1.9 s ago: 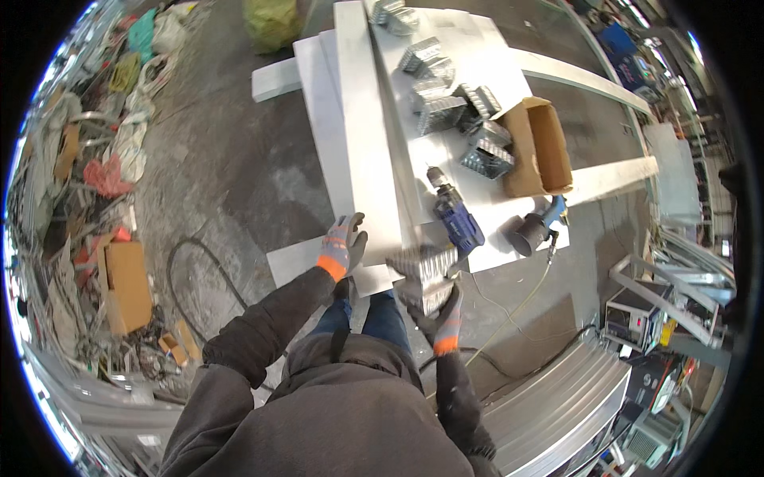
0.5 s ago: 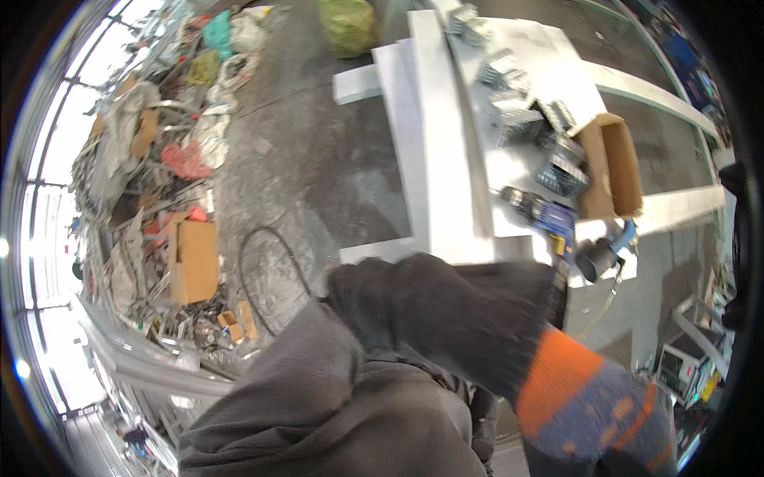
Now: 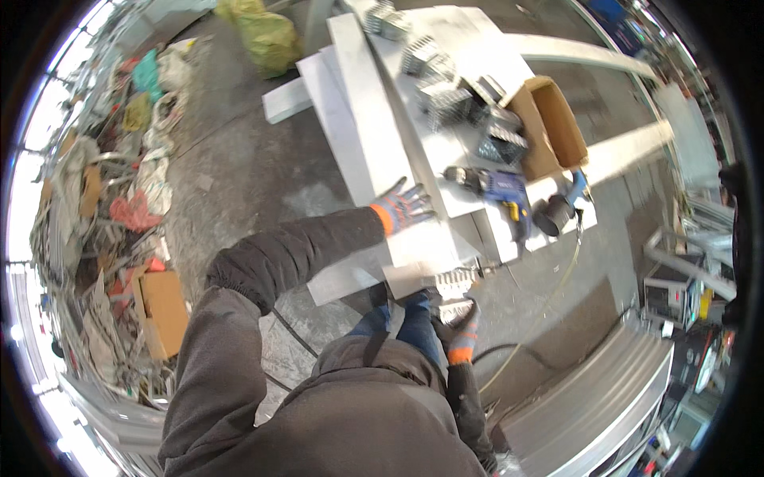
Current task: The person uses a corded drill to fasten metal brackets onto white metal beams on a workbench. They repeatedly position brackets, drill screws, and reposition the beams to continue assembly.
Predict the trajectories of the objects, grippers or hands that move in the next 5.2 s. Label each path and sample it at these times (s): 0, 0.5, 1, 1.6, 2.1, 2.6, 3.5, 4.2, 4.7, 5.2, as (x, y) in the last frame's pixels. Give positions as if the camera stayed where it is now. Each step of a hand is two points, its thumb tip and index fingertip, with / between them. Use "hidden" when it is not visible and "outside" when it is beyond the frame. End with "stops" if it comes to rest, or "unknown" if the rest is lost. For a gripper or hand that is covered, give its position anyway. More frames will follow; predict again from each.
ribbed metal bracket: (454, 292) (424, 283) (421, 287) (431, 291) (438, 287) (434, 271) stops
long white metal beam: (376, 125) (380, 137) (379, 137) (383, 134) (388, 132) (380, 132) (383, 143) stops
blue corded drill: (497, 187) (497, 187) (497, 187) (497, 187) (497, 187) (497, 187) (497, 187) (469, 254) (461, 269) (445, 266)
left hand: (404, 218)/(422, 210) (402, 225)/(425, 220) (396, 231)/(428, 222) (432, 226)/(458, 216) (424, 228)/(441, 221) (416, 231)/(430, 213) (428, 265)/(414, 235) (426, 275)/(416, 234) (427, 276)/(417, 234) (434, 273)/(419, 232)
right hand: (433, 317)/(465, 297) (413, 306)/(444, 280) (410, 314)/(441, 288) (418, 316)/(454, 293) (429, 311)/(468, 287) (422, 295)/(455, 272) (509, 230)/(535, 195) (543, 308)/(551, 301) (488, 307)/(501, 303) (487, 288)/(494, 287)

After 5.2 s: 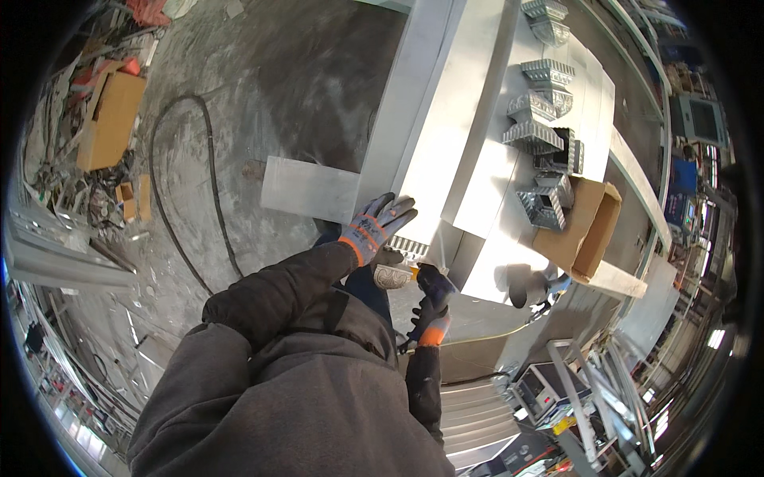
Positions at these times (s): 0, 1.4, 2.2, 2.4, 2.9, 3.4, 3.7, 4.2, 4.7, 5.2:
blue corded drill: (434, 289) (428, 291) (406, 256) (399, 250) (412, 254) (454, 296) (438, 292) (434, 287) (433, 279) (441, 284)
left hand: (399, 258)/(415, 213) (403, 256)/(421, 220) (474, 324)/(492, 289) (473, 317)/(485, 279) (487, 319)/(491, 281) (395, 257)/(418, 215) (393, 261)/(421, 214) (393, 262)/(422, 219) (394, 258)/(424, 217) (400, 262)/(424, 215)
right hand: (427, 296)/(432, 297) (437, 347)/(480, 315) (449, 327)/(472, 287) (458, 327)/(473, 286) (462, 335)/(477, 296) (467, 352)/(502, 315) (452, 347)/(489, 309) (455, 340)/(487, 297) (451, 336)/(485, 290) (458, 347)/(493, 299)

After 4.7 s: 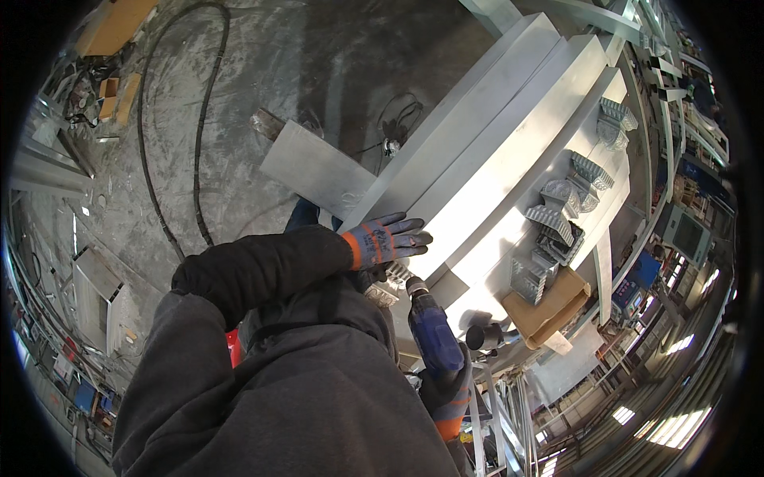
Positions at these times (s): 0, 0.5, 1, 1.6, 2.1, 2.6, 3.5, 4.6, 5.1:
blue corded drill: (433, 332) (434, 332) (433, 332) (422, 301) (422, 298) (420, 298) (421, 296) (424, 295) (438, 326)
left hand: (383, 276)/(426, 250) (390, 283)/(429, 250) (390, 286)/(429, 250) (452, 379)/(480, 344) (447, 381)/(476, 342) (445, 382)/(475, 345) (443, 383)/(473, 346) (448, 367)/(476, 327) (388, 272)/(425, 244)
right hand: (422, 370)/(463, 342) (422, 379)/(464, 348) (425, 379)/(463, 347) (434, 361)/(451, 329) (440, 371)/(454, 340) (441, 376)/(455, 343) (433, 380)/(448, 347) (449, 369)/(456, 333) (442, 355)/(460, 318)

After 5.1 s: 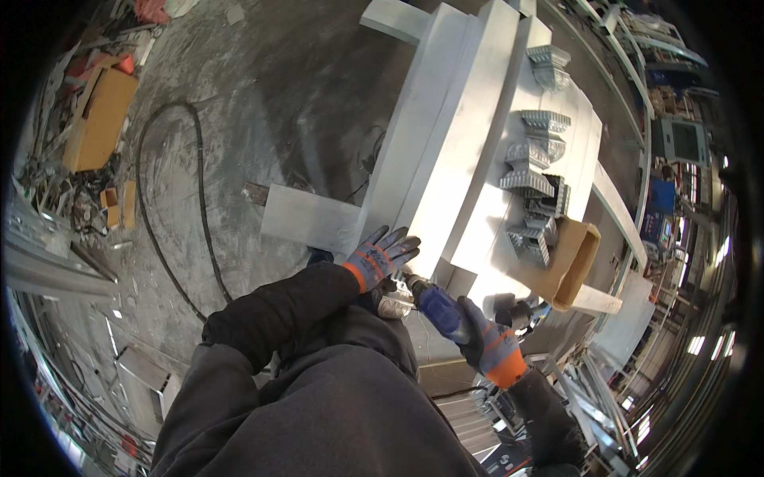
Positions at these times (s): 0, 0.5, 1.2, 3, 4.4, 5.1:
blue corded drill: (441, 310) (495, 336) (498, 271) (496, 280) stops
blue and black pneumatic rivet gun: (521, 314) (521, 314) (521, 314) (521, 314) (511, 306) (479, 350)
left hand: (396, 285)/(419, 248) (393, 280)/(415, 246) (385, 277)/(406, 240) (383, 268)/(419, 243) (385, 237)/(387, 219) (404, 258)/(414, 244)
right hand: (463, 341)/(466, 300) (484, 362)/(504, 337) (498, 292)/(479, 284) (416, 273)/(417, 271) (529, 299)/(532, 296) (483, 320)/(489, 316)

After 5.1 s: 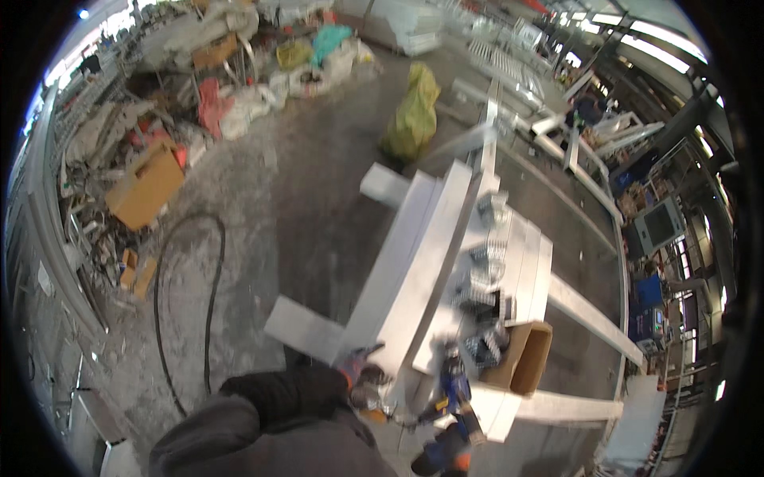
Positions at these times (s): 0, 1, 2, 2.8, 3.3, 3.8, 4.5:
blue and black pneumatic rivet gun: (446, 446) (404, 420) (413, 415) (407, 392) (408, 386) (403, 388) (438, 461)
left hand: (376, 368)/(385, 357) (384, 377)/(389, 368) (384, 377)/(389, 373) (378, 375)/(394, 366) (381, 372)/(395, 364) (378, 370)/(393, 365) (362, 367)/(379, 359)
right hand: (449, 419)/(455, 417) (393, 402)/(395, 412) (396, 398)/(402, 396) (392, 393)/(392, 382) (391, 390)/(396, 381) (388, 390)/(393, 382) (431, 445)/(430, 442)

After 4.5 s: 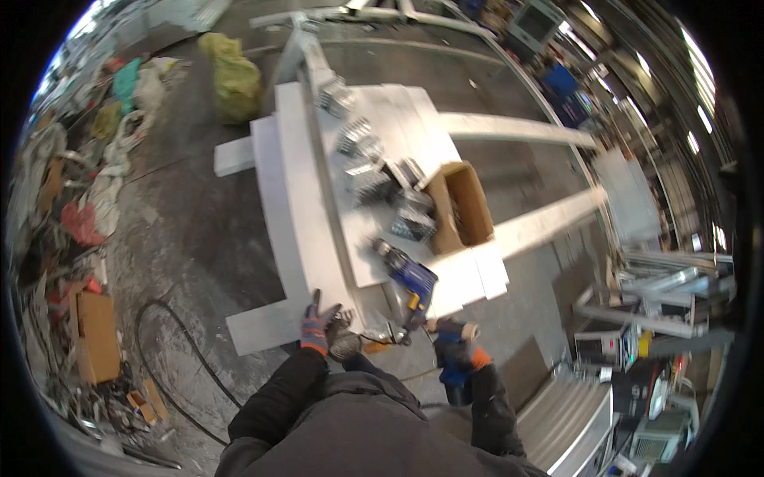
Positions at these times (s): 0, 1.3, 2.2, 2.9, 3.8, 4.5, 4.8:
ribbed metal bracket: (343, 335) (343, 335) (343, 335) (343, 335) (343, 335) (346, 333) (321, 336)
blue and black pneumatic rivet gun: (454, 355) (489, 286) (479, 261) hidden (480, 260) stops
left hand: (327, 320)/(335, 302) (306, 318)/(313, 321) (288, 302)/(288, 297) (457, 304)/(480, 286) (304, 325)/(307, 323) (332, 322)/(336, 321) (297, 284)/(316, 284)
right hand: (436, 346)/(435, 342) (502, 283)/(522, 285) (480, 255)/(486, 250) (490, 242)/(488, 242) (505, 269)/(512, 266) (336, 343)/(368, 310) (337, 337)/(353, 306)

